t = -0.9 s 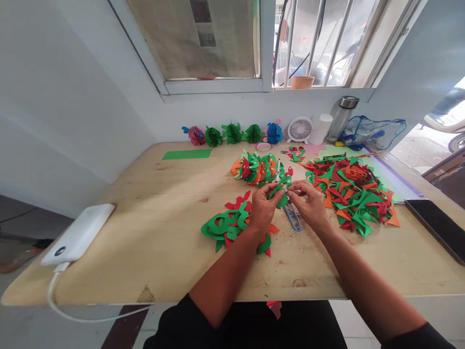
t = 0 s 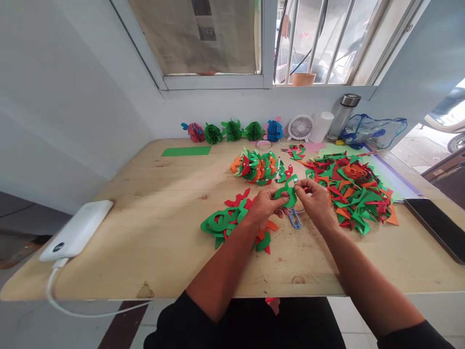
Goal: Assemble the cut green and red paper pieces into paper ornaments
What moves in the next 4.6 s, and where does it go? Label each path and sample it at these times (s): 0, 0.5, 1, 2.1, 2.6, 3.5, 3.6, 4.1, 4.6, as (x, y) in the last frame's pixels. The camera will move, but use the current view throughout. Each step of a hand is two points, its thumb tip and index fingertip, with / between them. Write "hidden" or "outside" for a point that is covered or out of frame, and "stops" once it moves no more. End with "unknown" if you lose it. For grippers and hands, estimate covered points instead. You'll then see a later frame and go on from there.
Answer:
curved green paper cutout: (288, 193) (279, 188) (276, 188) (277, 191) (277, 187) (281, 181) (282, 182) (290, 182) (295, 188)
left hand: (296, 199)/(290, 200) (286, 193)/(283, 192) (284, 192)/(281, 191) (284, 191)/(281, 187) (282, 190)/(279, 185) (282, 188)/(278, 183) (284, 188)/(280, 183) (282, 183)/(284, 183) (291, 193)/(289, 188)
right hand: (296, 186)/(295, 189) (290, 191)/(288, 191) (289, 192)/(286, 193) (288, 192)/(286, 193) (288, 193)/(284, 192) (291, 188)/(288, 194) (288, 189)/(289, 196) (291, 188)/(296, 196) (300, 181)/(298, 189)

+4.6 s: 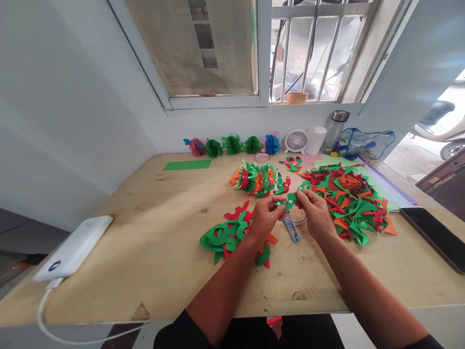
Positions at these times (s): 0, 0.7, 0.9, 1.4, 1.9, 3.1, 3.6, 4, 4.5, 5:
curved green paper cutout: (290, 201) (294, 204) (299, 205) (284, 184) (283, 194) (283, 194) (278, 182) (275, 175) (273, 168) hidden
curved green paper cutout with forked tip: hidden hidden hidden hidden hidden (242, 222) (287, 205) (301, 190) stops
left hand: (288, 205)/(287, 200) (293, 209)/(289, 220) (293, 210)/(292, 215) (276, 192)/(272, 191) (250, 198)/(252, 198) (241, 221)/(241, 221) (285, 193)/(281, 195) unknown
right hand: (297, 192)/(295, 200) (296, 193)/(294, 201) (301, 192)/(297, 200) (307, 187)/(300, 188) (307, 188)/(300, 190) (301, 195)/(296, 193) (286, 210)/(282, 216) (298, 194)/(299, 203) (297, 193)/(300, 204) (295, 196)/(298, 206)

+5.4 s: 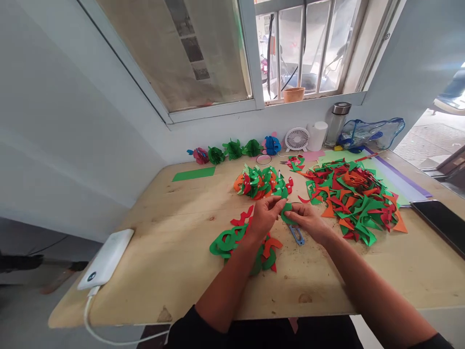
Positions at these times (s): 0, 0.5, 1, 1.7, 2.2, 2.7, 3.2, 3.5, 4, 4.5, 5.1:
curved green paper cutout with forked tip: (286, 211) (277, 210) (273, 211) (281, 202) (280, 200) (272, 208) (275, 212) (281, 212) stops
left hand: (286, 201)/(287, 206) (272, 199)/(272, 202) (271, 200)/(270, 204) (274, 199)/(276, 200) (277, 204)/(278, 202) (270, 200)/(269, 201) (279, 207)/(275, 209) (283, 213)/(281, 214) stops
right hand: (285, 213)/(285, 220) (284, 209)/(287, 220) (278, 216)/(277, 211) (287, 205)/(284, 207) (290, 201)/(288, 205) (279, 213)/(283, 222) (295, 207)/(290, 206) (293, 208)/(289, 208) (292, 209)/(287, 209) (289, 210)/(288, 211) (290, 208)/(292, 210)

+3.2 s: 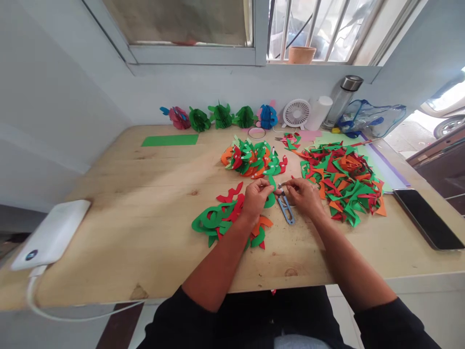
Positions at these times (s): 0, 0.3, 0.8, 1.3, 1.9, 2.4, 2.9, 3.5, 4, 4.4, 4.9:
left hand: (276, 187)/(271, 188) (278, 193)/(275, 194) (277, 195)/(276, 194) (277, 195)/(276, 194) (278, 195)/(276, 194) (283, 188)/(275, 186) (285, 187)/(284, 190) (281, 188)/(284, 194) stops

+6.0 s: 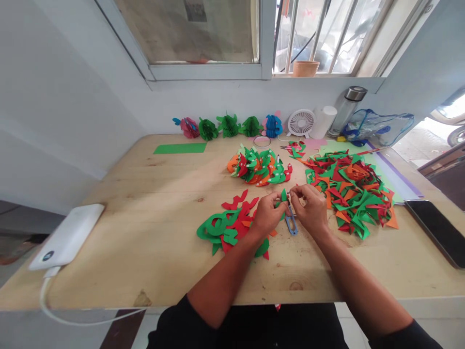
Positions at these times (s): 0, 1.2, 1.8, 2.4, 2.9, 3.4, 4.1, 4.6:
curved green paper cutout with forked tip: (283, 201) (280, 203) (280, 201) (282, 206) (284, 207) (285, 207) (284, 211) (283, 211)
left hand: (289, 204)/(293, 199) (285, 206)/(292, 203) (282, 203)/(290, 203) (289, 198)/(294, 201) (291, 203)/(292, 213) stops

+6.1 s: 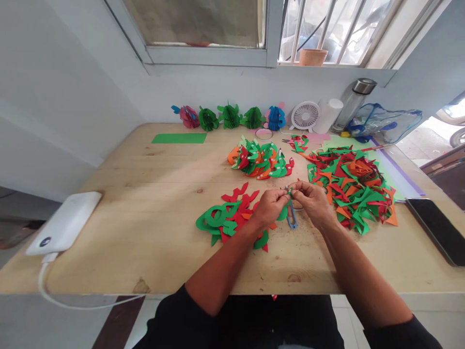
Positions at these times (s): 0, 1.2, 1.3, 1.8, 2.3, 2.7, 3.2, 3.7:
curved green paper cutout with forked tip: (284, 205) (281, 197) (281, 196) (282, 196) (283, 197) (286, 198) (290, 195) (282, 187)
left hand: (292, 196)/(290, 206) (290, 189)/(294, 193) (290, 189)/(294, 193) (289, 188)/(295, 192) (291, 189)/(287, 177) (292, 191)/(289, 177) (292, 195)/(293, 197) (285, 188)/(286, 186)
right hand: (290, 192)/(289, 193) (295, 186)/(292, 190) (294, 187)/(292, 190) (295, 186)/(294, 189) (297, 184)/(295, 182) (292, 189)/(294, 177) (299, 184)/(303, 175) (290, 190)/(288, 191)

